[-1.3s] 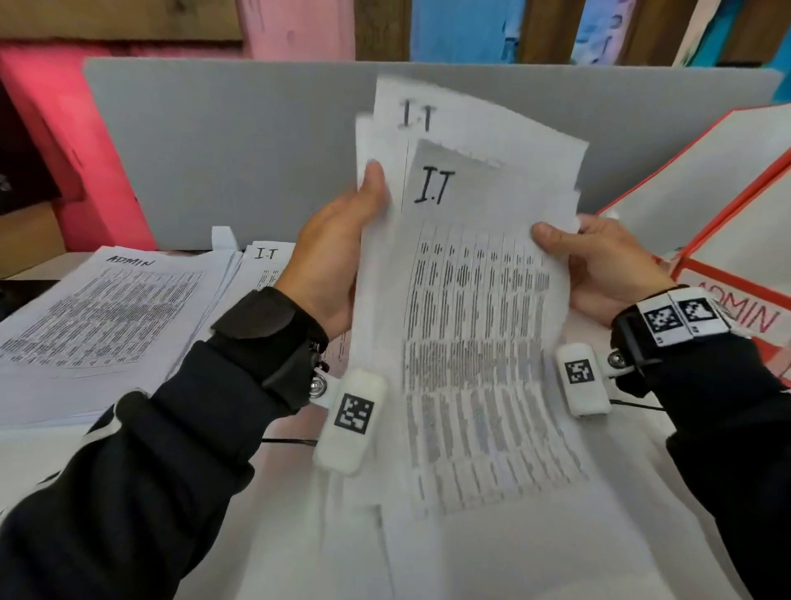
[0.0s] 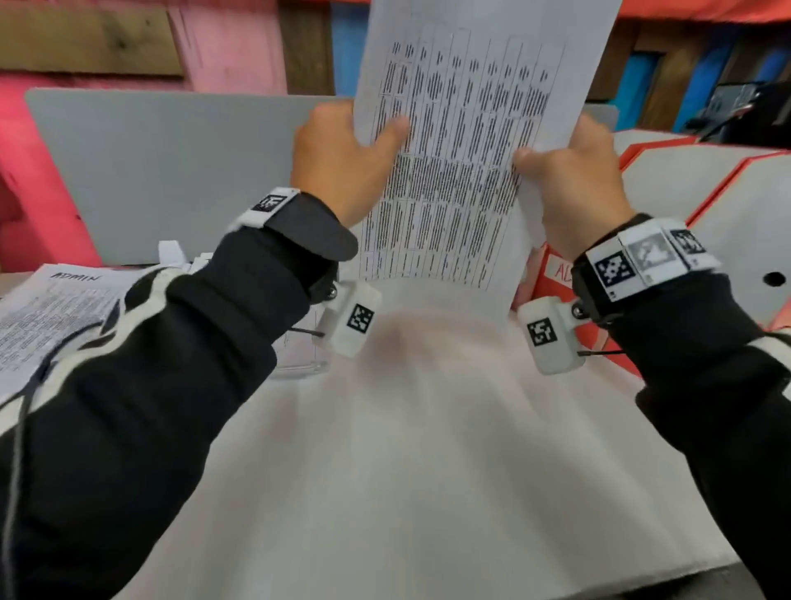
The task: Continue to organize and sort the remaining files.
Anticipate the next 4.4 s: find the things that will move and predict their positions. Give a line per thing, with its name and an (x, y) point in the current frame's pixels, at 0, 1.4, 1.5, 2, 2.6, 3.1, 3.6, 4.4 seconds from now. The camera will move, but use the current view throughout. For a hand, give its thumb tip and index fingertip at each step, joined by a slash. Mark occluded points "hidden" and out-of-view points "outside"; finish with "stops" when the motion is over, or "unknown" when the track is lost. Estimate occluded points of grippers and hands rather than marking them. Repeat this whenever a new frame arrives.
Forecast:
paper stack marked I.T: (463, 142) (250, 291) (244, 301) (255, 317) (259, 312) (281, 271) (338, 138) (331, 197)
left hand: (402, 118)/(395, 146) (207, 287)/(185, 279) (198, 290)/(159, 253) (241, 337)/(237, 309) (240, 336)/(229, 323) (237, 270)/(176, 239) (290, 151)/(262, 154) (277, 163)/(254, 150)
right hand: (517, 160)/(523, 116) (300, 292)/(300, 290) (296, 298)/(309, 293) (284, 293)/(307, 287) (271, 288)/(284, 285) (346, 279)/(338, 253) (388, 179)/(400, 131) (385, 187)/(410, 155)

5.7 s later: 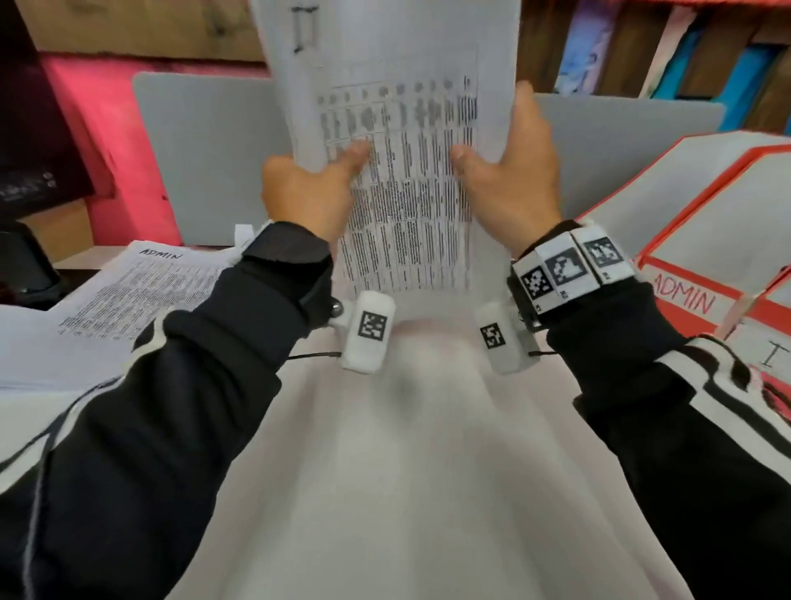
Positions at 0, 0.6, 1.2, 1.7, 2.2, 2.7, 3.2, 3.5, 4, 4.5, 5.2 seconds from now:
paper stack marked I.T: (402, 161) (421, 182) (413, 253) (416, 270) (416, 273) (412, 275) (408, 273) (404, 272) (421, 247) (419, 264) (536, 217)
left hand: (368, 139)/(338, 154) (175, 125)/(260, 151) (307, 213)/(298, 196) (297, 153)/(273, 202) (293, 174)/(282, 218) (295, 176)/(274, 216) (303, 154)/(278, 204) (319, 244)/(307, 225) (344, 202)/(326, 191) (338, 272)/(323, 248) (444, 159)/(447, 107)
right hand: (462, 147)/(482, 116) (517, 228)/(518, 194) (508, 233)/(526, 199) (538, 224)/(544, 179) (534, 210)/(544, 154) (465, 215)/(469, 179) (468, 209)/(457, 185) (510, 198)/(537, 177) (506, 230)/(512, 208) (510, 257)/(507, 231) (606, 237)/(538, 136)

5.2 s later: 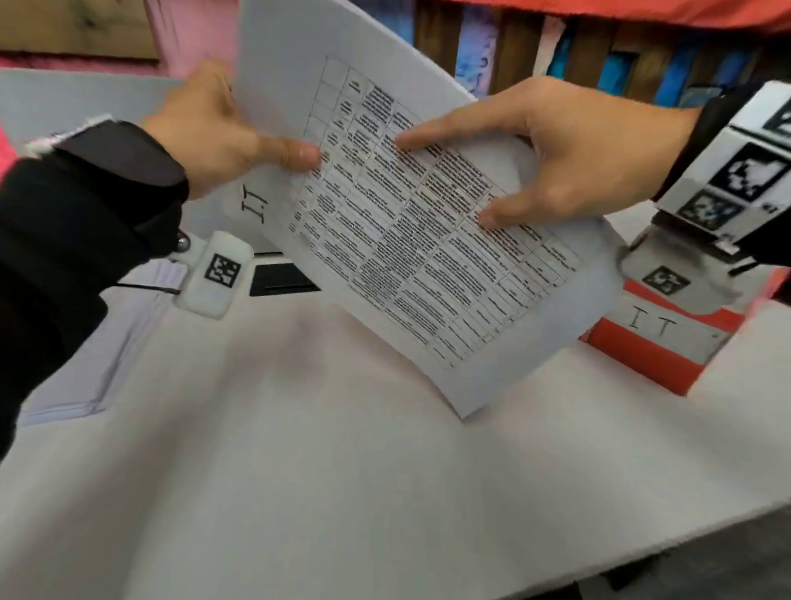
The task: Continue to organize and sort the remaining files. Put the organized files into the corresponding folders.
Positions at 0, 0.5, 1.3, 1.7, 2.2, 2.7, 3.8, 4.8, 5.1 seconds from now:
paper stack marked I.T: (414, 210) hidden hidden hidden (657, 231) hidden hidden hidden hidden
paper stack marked ADMIN: (99, 346) (99, 346) (99, 346) (99, 346) (99, 346) (99, 346) outside outside (13, 299)

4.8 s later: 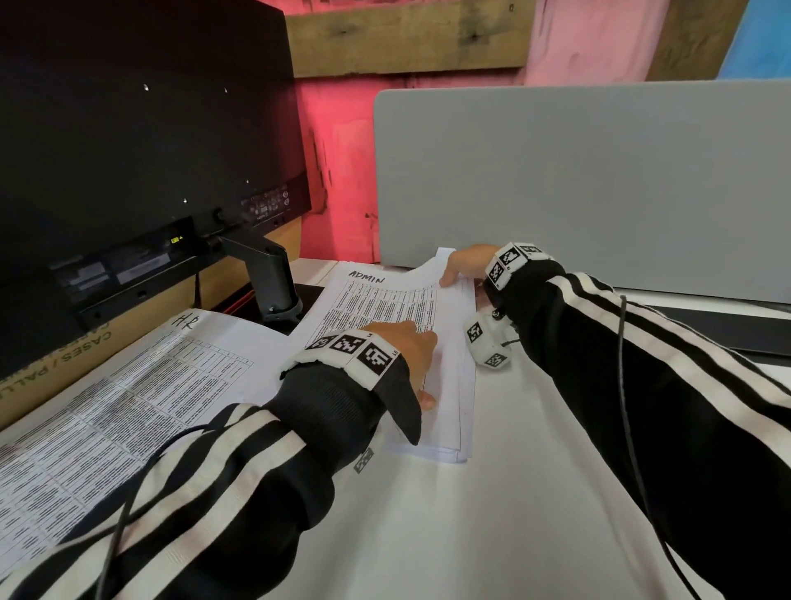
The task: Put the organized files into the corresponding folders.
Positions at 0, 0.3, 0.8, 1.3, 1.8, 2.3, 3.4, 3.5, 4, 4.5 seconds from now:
paper stack marked ADMIN: (389, 340) (421, 319) (632, 209) (768, 237) (788, 250) outside outside outside (753, 342) (738, 331)
left hand: (427, 410)/(421, 357) (451, 391)/(431, 346) (611, 175)/(518, 181) (716, 249)/(676, 235) (759, 223)/(671, 208) (754, 218)/(712, 193) (691, 165)/(652, 139) (702, 169)/(645, 159) (637, 218)/(570, 273) (635, 213)/(586, 256)
right hand: (440, 293)/(448, 282) (461, 276)/(478, 265) (781, 137)/(778, 95) outside outside outside outside outside outside outside

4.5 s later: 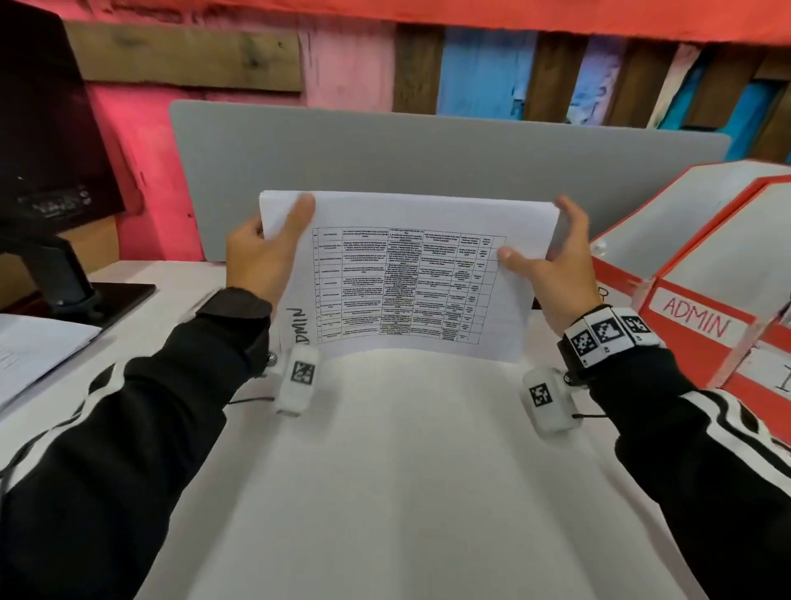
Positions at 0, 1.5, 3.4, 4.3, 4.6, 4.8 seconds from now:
paper stack marked ADMIN: (405, 277) (489, 212) (740, 251) hidden hidden hidden
paper stack marked H.R: (35, 353) (35, 353) (35, 353) (35, 353) (35, 353) outside
left hand: (313, 200)/(305, 233) (394, 183)/(385, 153) (399, 369)/(400, 320) (312, 309)/(285, 298) (75, 385)/(21, 367) (61, 376)/(11, 366)
right hand: (501, 253)/(540, 208) (626, 246)/(601, 238) (751, 245)/(772, 225) (422, 250)/(434, 238) (211, 324)/(207, 325) (133, 345)/(132, 336)

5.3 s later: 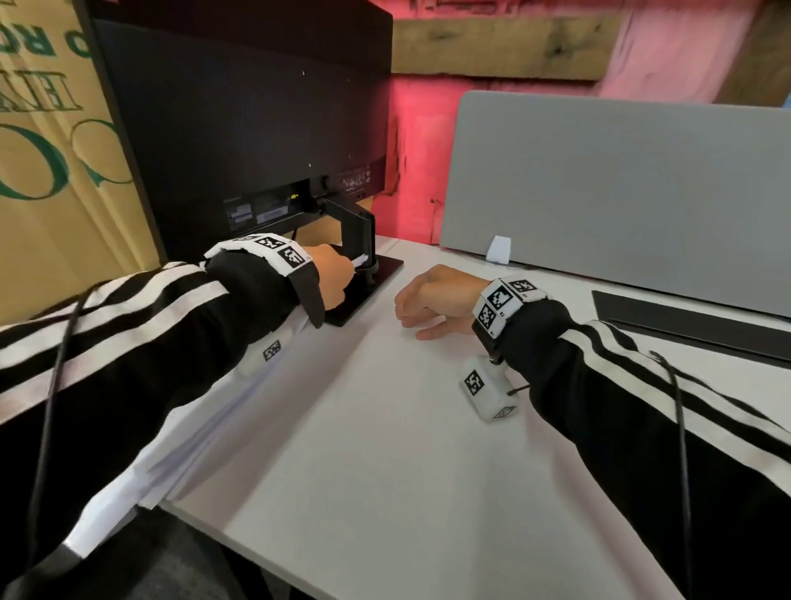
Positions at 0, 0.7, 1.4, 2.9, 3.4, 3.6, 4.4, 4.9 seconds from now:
paper stack marked H.R: (216, 414) (545, 445) outside outside outside outside outside outside
left hand: (340, 288)/(325, 283) (633, 358)/(634, 303) (697, 255)/(699, 245) outside/(697, 231) (790, 243)/(712, 228) (781, 255)/(747, 237) outside/(696, 224) outside/(777, 119)
right hand: (402, 313)/(398, 311) (567, 293)/(551, 298) outside outside outside outside outside outside

